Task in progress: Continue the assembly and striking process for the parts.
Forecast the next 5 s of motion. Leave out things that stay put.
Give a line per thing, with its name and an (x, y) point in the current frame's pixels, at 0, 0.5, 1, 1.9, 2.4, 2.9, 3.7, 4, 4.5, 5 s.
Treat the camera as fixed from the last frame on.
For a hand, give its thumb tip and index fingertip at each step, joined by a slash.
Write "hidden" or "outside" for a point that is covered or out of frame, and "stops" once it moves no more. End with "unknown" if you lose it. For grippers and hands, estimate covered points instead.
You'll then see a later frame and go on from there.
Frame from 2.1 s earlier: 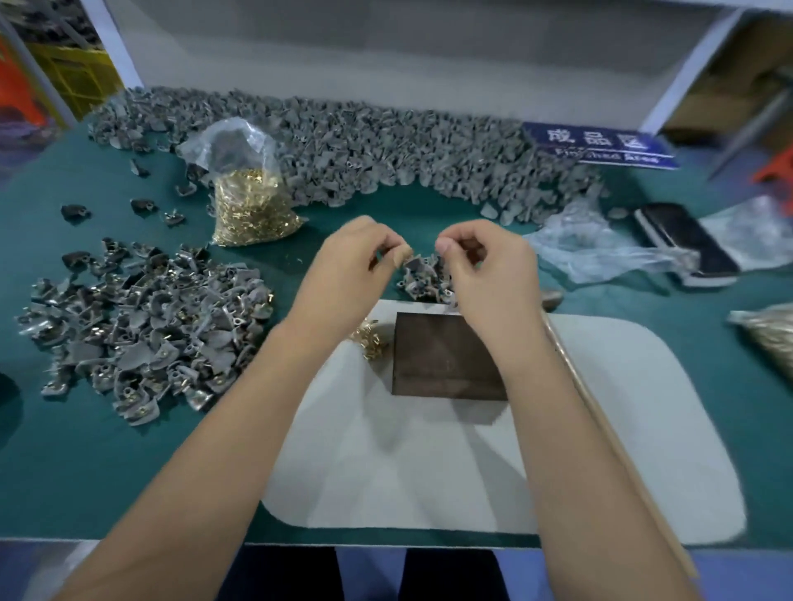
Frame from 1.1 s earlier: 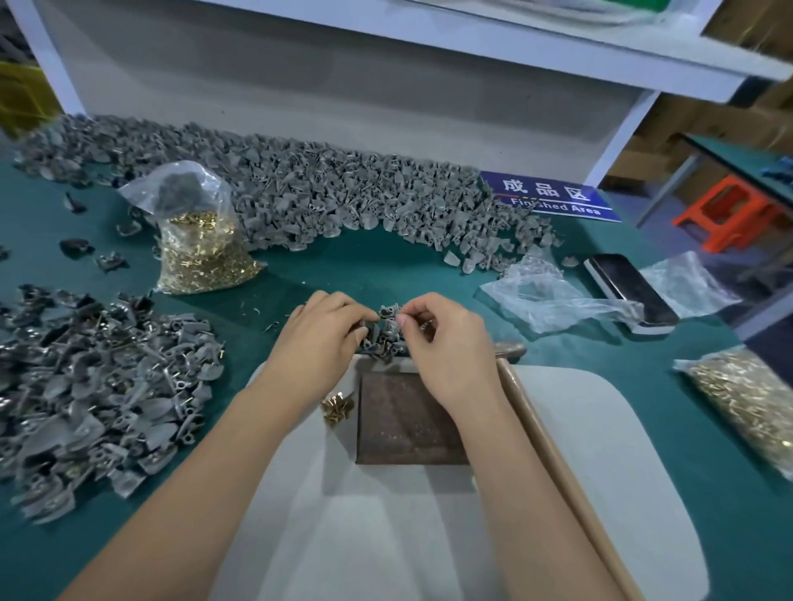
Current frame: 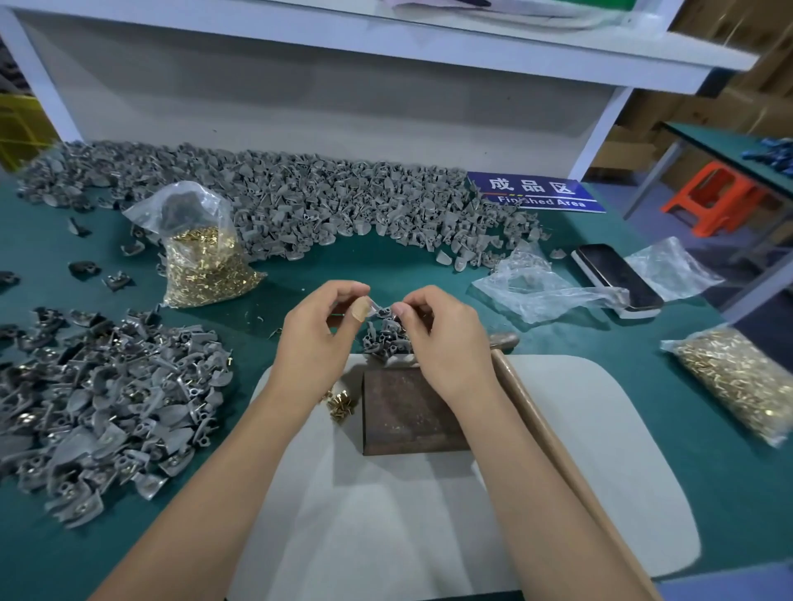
wooden-handled hammer: (560, 459) (560, 459) (560, 459) (560, 459) (560, 459) (560, 459) (574, 453) (575, 425) (573, 442) (567, 445)
small grey plastic part: (380, 309) (385, 310) (386, 304) (384, 307) (385, 317) (385, 309) (431, 379) (425, 372) stops
left hand: (364, 301)/(366, 290) (373, 314)/(378, 299) (374, 308)/(377, 299) (377, 309)/(384, 298) (379, 319)/(390, 312) (378, 312)/(381, 304) (417, 377)/(420, 375) (407, 374)/(413, 368) (408, 371)/(413, 368) (408, 367)/(413, 364)
right hand: (399, 301)/(401, 308) (412, 312)/(397, 302) (408, 297)/(406, 297) (398, 309)/(394, 308) (398, 320)/(391, 324) (397, 313)/(390, 310) (521, 385)/(533, 387) (537, 355)/(524, 385) (490, 352)/(481, 348) (490, 357)/(476, 325)

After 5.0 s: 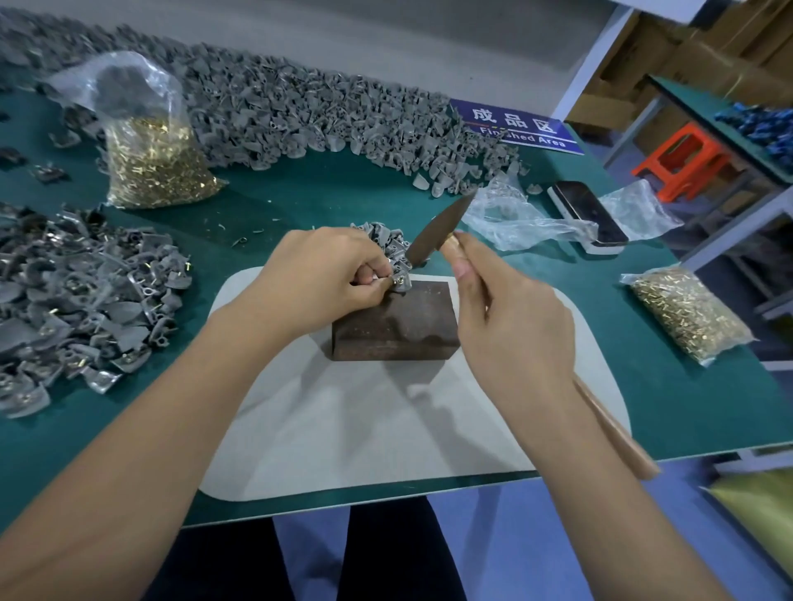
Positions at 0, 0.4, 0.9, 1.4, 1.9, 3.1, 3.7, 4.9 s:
wooden-handled hammer: (533, 337) (534, 347) (533, 344) (533, 346) (537, 340) (538, 339) (560, 365) (557, 359)
small grey plastic part: (400, 283) (398, 282) (400, 281) (399, 281) (400, 279) (400, 278) (400, 244) (393, 236)
left hand: (381, 278)/(386, 275) (379, 274)/(388, 273) (384, 277)/(389, 275) (383, 275)/(388, 271) (384, 273)/(392, 270) (385, 271)/(389, 271) (389, 244)/(392, 259) (370, 238)/(378, 226)
right hand: (465, 262)/(453, 233) (454, 271)/(441, 251) (454, 272)/(440, 248) (448, 272)/(434, 246) (456, 266)/(444, 241) (463, 260)/(451, 243) (487, 312)/(488, 296) (398, 247)/(403, 226)

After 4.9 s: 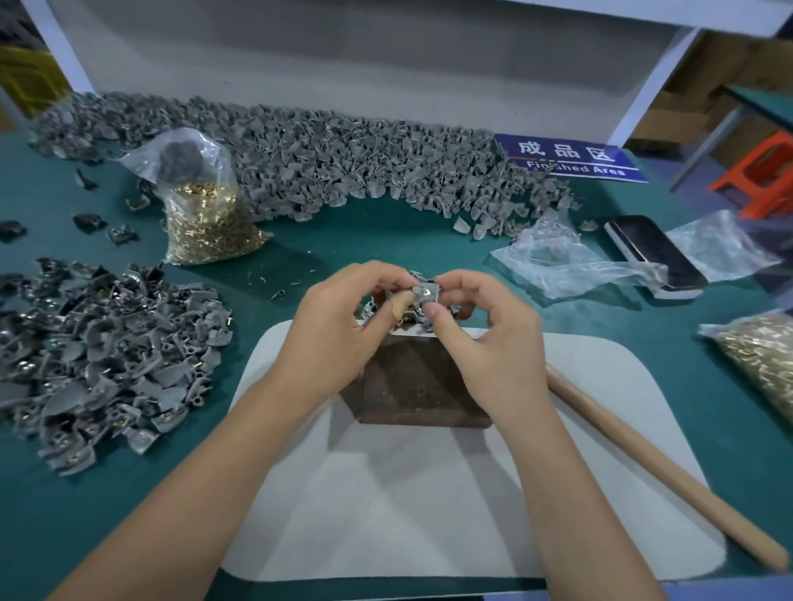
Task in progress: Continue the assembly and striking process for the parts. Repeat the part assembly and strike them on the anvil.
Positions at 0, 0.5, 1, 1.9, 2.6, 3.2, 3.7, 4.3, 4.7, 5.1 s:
small grey plastic part: (425, 295) (204, 320) (112, 358) hidden hidden hidden hidden hidden hidden hidden
small grey plastic part: hidden hidden hidden hidden hidden hidden (380, 268) (398, 276) (406, 280) (405, 279)
left hand: (401, 296)/(409, 285) (180, 330)/(183, 317) (87, 366)/(84, 354) (302, 349)/(297, 333) (361, 308)/(366, 313) (364, 294)/(368, 284) (372, 271)/(368, 267) (389, 282)/(387, 273) (395, 288)/(396, 276) (394, 284)/(394, 276)
right hand: (430, 306)/(436, 284) (216, 330)/(208, 308) (120, 362)/(115, 347) (365, 324)/(358, 326) (393, 303)/(382, 300) (435, 267)/(433, 280) (413, 285)/(410, 277) (417, 288)/(413, 283) (432, 274)/(434, 267) (425, 270)/(423, 265)

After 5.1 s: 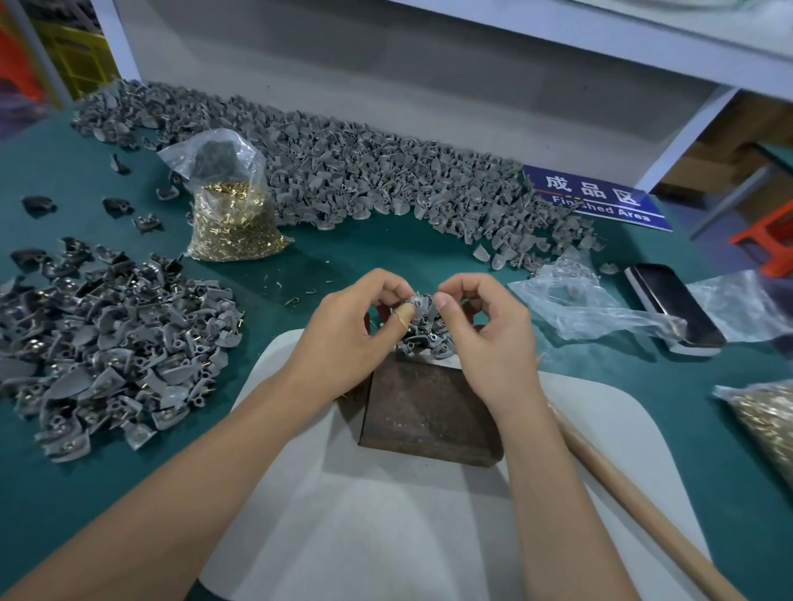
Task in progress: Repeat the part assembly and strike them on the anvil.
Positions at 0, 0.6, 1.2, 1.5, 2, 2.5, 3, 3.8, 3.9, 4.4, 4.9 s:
wooden-handled hammer: (617, 486) (617, 486) (617, 486) (617, 486) (617, 486) (617, 486) (617, 486) (617, 486) (617, 486) (617, 486) (637, 504)
small grey plastic part: (421, 304) (419, 304) (422, 304) (420, 301) (416, 303) (420, 303) (420, 300) (426, 306) (426, 302) (436, 310) (454, 374)
left hand: (409, 308)/(410, 300) (415, 310)/(413, 302) (416, 307)/(415, 299) (413, 306)/(414, 298) (408, 311)/(414, 303) (411, 304)/(419, 299) (413, 300)/(419, 296) (419, 306)/(425, 303) (418, 304)/(424, 299) (431, 319)/(428, 316) (442, 372)/(439, 367)
right hand: (442, 297)/(441, 292) (432, 306)/(427, 302) (434, 304)/(428, 298) (431, 302)/(430, 300) (428, 309)/(421, 313) (428, 309)/(422, 308) (429, 307)/(427, 305) (436, 312)/(431, 311) (436, 309)/(431, 306) (470, 298)/(472, 308) (562, 428)/(570, 418)

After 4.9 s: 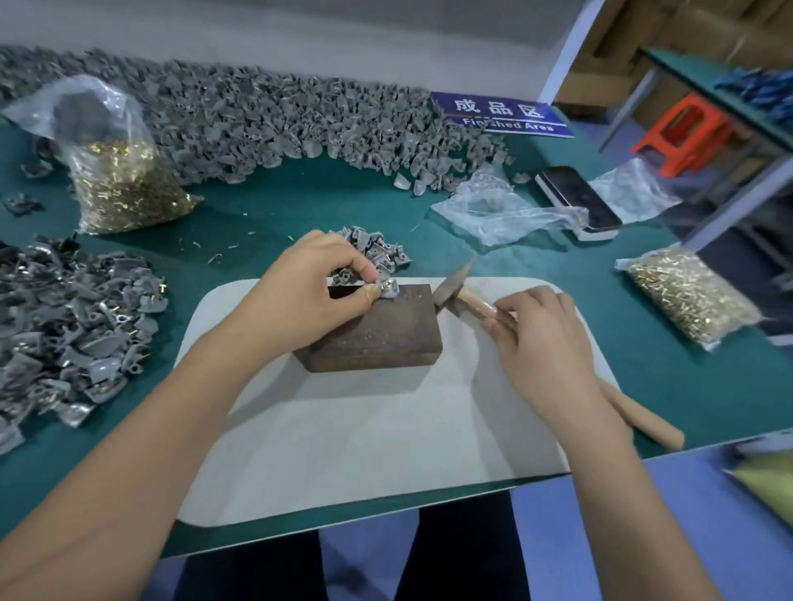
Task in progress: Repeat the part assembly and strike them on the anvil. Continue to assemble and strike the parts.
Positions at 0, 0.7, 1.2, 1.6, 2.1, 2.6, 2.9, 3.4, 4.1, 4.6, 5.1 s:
wooden-handled hammer: (555, 357) (511, 342) (522, 338) (528, 343) (510, 335) (518, 344) (516, 356) (513, 364) stops
small grey plastic part: (388, 289) (388, 290) (390, 291) (390, 288) (388, 288) (387, 288) (388, 289) (195, 288) hidden hidden hidden
left hand: (376, 289)/(373, 285) (376, 289)/(377, 285) (377, 286)/(376, 282) (378, 285)/(377, 281) (377, 285)/(376, 281) (377, 284)/(373, 282) (379, 283)/(374, 281) (184, 292)/(182, 295) (11, 267)/(7, 256) (248, 304)/(259, 286) (255, 291)/(250, 298)
right hand: (494, 319)/(500, 311) (448, 286)/(443, 251) (460, 281)/(450, 242) (449, 285)/(441, 248) (460, 279)/(451, 240) (465, 278)/(464, 261) (469, 288)/(468, 305) (211, 291)/(209, 291) (138, 263)/(132, 273) (321, 262)/(322, 274) (332, 241)/(329, 257)

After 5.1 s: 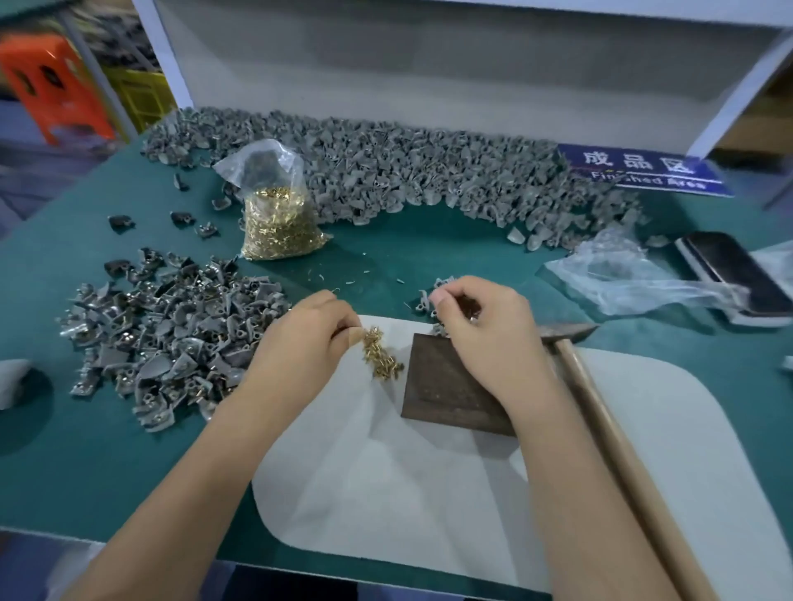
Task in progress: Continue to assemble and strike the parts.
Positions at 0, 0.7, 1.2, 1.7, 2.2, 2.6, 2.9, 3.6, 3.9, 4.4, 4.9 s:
small grey plastic part: hidden hidden (443, 286) (438, 276) (445, 285) (447, 281) (446, 283) (447, 286) (447, 287) (447, 279) (469, 299)
left hand: (362, 328)/(357, 333) (419, 281)/(435, 270) (427, 284)/(431, 280) (446, 284)/(443, 260) (449, 292)/(436, 279) (438, 286)/(443, 278) (436, 288)/(442, 283) (438, 290)/(444, 284) (438, 288)/(445, 282) (439, 279)/(443, 276) (460, 300)/(465, 297)
right hand: (441, 293)/(435, 308) (479, 272)/(475, 273) (465, 279)/(463, 282) (458, 286)/(454, 285) (463, 276)/(458, 276) (459, 281)/(454, 284) (458, 282)/(452, 287) (457, 287)/(451, 293) (456, 288)/(449, 289) (459, 281)/(454, 279) (479, 303)/(474, 304)

